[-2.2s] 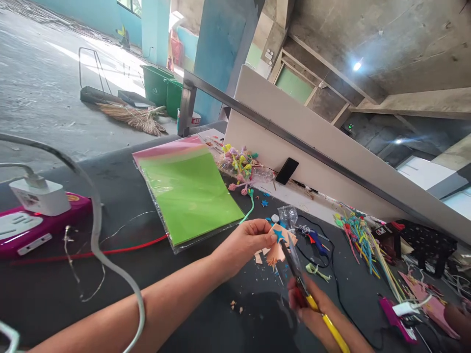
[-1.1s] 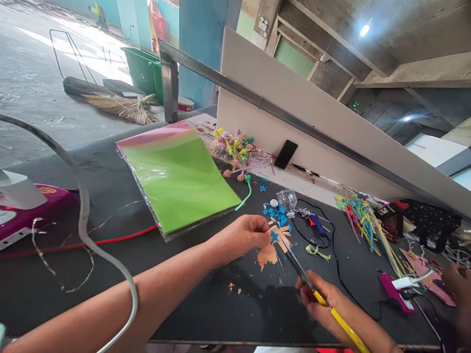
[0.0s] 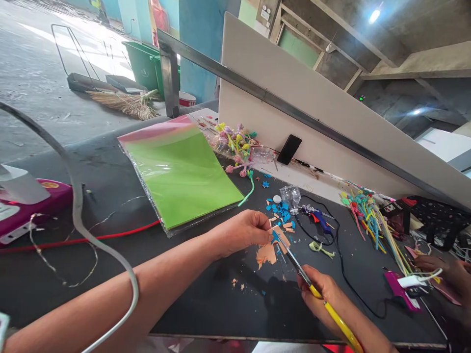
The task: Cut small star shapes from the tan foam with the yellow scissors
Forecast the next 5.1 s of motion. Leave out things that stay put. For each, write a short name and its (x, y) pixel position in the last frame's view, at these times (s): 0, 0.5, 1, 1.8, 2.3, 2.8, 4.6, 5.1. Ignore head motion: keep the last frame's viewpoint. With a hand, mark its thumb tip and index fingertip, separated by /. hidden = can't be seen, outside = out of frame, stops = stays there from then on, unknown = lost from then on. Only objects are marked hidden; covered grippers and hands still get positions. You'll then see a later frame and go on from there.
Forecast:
yellow and red handled scissors: (312, 287) (311, 287) (310, 288) (308, 288) (307, 287) (301, 281) (302, 278) (305, 278)
tan foam piece with blue star: (270, 245) (270, 246) (271, 248) (275, 250) (279, 247) (281, 241) (272, 228) (271, 228)
left hand: (276, 239)/(269, 240) (275, 240)/(269, 241) (275, 243)/(269, 244) (278, 244)/(274, 244) (284, 240)/(273, 243) (283, 235)/(273, 241) (274, 217)/(268, 226) (274, 218)/(265, 225)
right hand: (308, 297)/(303, 292) (303, 289)/(305, 293) (304, 290)/(300, 288) (302, 293)/(294, 287) (293, 289)/(290, 283) (286, 285)/(286, 279) (293, 291)/(284, 278) (300, 292)/(288, 273)

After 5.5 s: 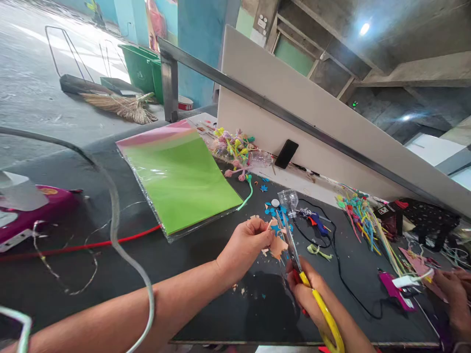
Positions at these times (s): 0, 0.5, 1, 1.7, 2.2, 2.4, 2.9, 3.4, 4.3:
yellow and red handled scissors: (302, 278) (301, 275) (300, 273) (300, 253) (304, 244) (302, 245) (303, 247) (304, 249) (312, 289)
tan foam piece with blue star: (277, 240) (278, 241) (277, 241) (273, 270) (277, 249) (277, 248) (276, 244) (278, 245) (274, 233)
left hand: (280, 231)/(271, 239) (280, 233)/(271, 239) (278, 233)/(270, 240) (284, 261)/(272, 264) (281, 230)/(285, 242) (287, 244)/(282, 245) (287, 247)/(285, 245) (289, 247)/(286, 247) (279, 233)/(277, 242)

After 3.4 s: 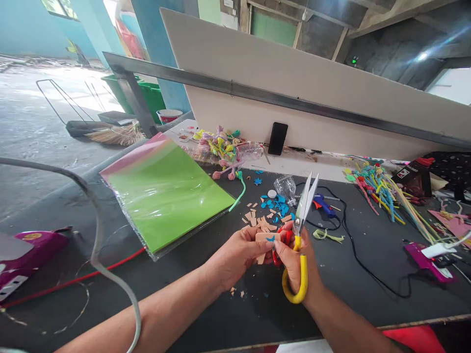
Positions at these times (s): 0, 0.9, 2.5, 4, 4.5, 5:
yellow and red handled scissors: (297, 241) (310, 285) (297, 285) (293, 282) (286, 279) hidden
tan foam piece with blue star: (266, 243) (256, 232) (253, 237) (254, 237) (248, 238) (249, 239)
left hand: (275, 245)/(274, 244) (261, 231)/(261, 242) (260, 235)/(246, 249) (261, 233)/(261, 240) (256, 230)/(262, 237) (257, 230)/(261, 235)
right hand: (274, 241)/(284, 229) (302, 290)/(296, 291) (279, 284)/(286, 291) (275, 276)/(278, 283) (270, 272)/(272, 281) unknown

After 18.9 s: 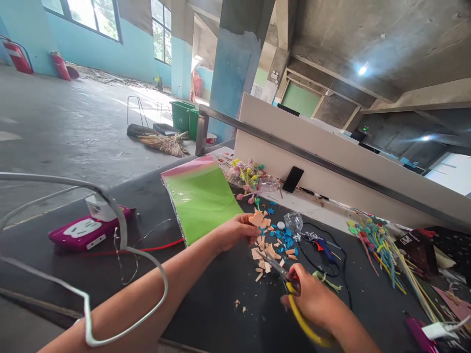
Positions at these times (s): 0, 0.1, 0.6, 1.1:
yellow and red handled scissors: (281, 290) (281, 291) (276, 304) (276, 304)
tan foam piece with blue star: (258, 221) (260, 224) (270, 247) (281, 248)
left hand: (263, 234)/(261, 231) (264, 238)/(263, 235) (272, 260)/(269, 259) (274, 237)/(276, 248)

